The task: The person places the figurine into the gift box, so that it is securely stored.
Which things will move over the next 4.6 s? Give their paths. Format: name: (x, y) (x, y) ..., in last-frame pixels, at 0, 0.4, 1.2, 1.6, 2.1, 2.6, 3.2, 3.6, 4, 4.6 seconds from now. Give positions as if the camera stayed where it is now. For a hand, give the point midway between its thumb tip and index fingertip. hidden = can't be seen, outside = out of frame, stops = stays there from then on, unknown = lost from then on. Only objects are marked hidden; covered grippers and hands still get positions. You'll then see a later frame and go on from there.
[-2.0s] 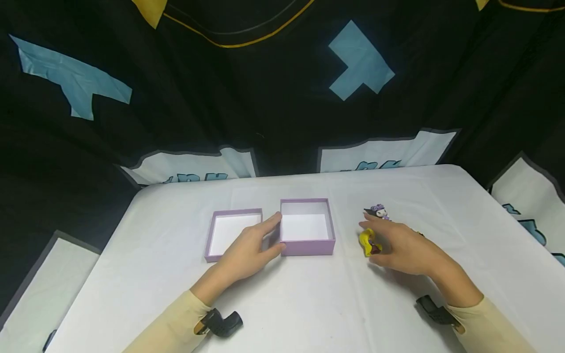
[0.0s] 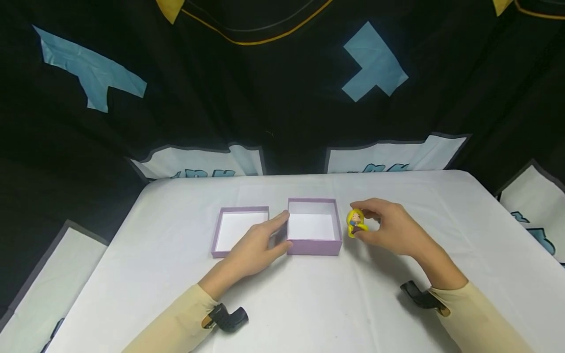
yellow-haired figurine: (356, 223) (331, 219) (307, 224) (301, 227) (296, 230) (296, 232) (301, 233) stops
right hand: (345, 220) (321, 217) (296, 222) (291, 226) (287, 230) (288, 230) (297, 223) (316, 211) (351, 202) (378, 211)

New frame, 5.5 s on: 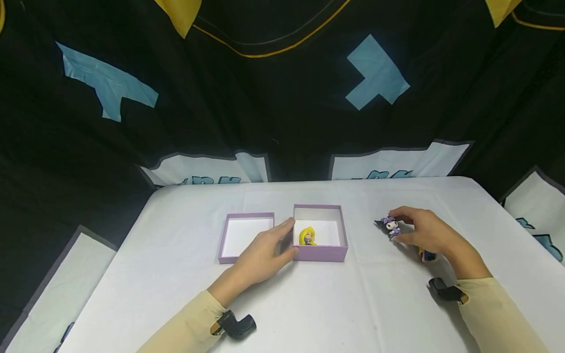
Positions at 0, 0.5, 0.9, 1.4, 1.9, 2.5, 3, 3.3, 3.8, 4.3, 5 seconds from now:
purple and black Kuromi figurine: (390, 227) (390, 229) (385, 230) (368, 219) (339, 216) (322, 224) (313, 227) stops
right hand: (383, 226) (383, 229) (377, 229) (360, 220) (332, 217) (314, 225) (305, 227) (305, 228) (314, 222) (340, 216) (386, 225)

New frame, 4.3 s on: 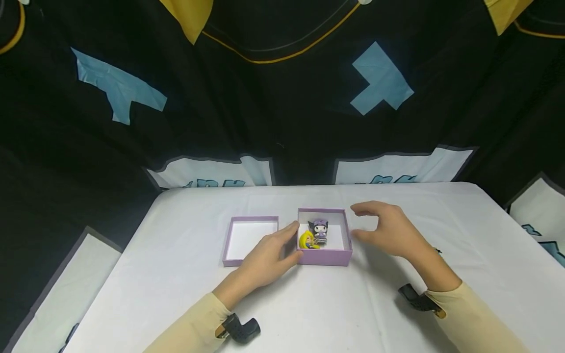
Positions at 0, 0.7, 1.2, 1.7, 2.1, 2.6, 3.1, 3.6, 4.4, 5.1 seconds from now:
blue, yellow and white figurine: (431, 259) (431, 259) (431, 259) (431, 256) (420, 253) (398, 245) (366, 236) (344, 236) (335, 241) (335, 238)
right hand: (345, 220) (391, 229) (419, 247) (418, 254) (408, 251) (385, 243) (355, 235) (333, 235) (325, 241) (323, 243)

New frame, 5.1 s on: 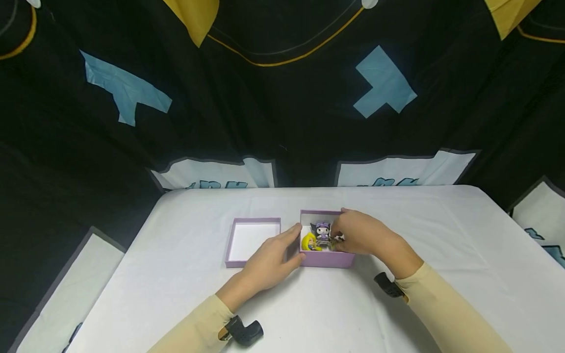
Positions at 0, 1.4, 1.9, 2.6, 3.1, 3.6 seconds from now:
purple gift box lid: (253, 241) (255, 242) (256, 234) (288, 201) (324, 196) (335, 219)
left hand: (296, 238) (233, 219) (235, 223) (255, 195) (288, 190) (306, 229)
right hand: (326, 244) (266, 245) (267, 237) (310, 200) (347, 193) (350, 223)

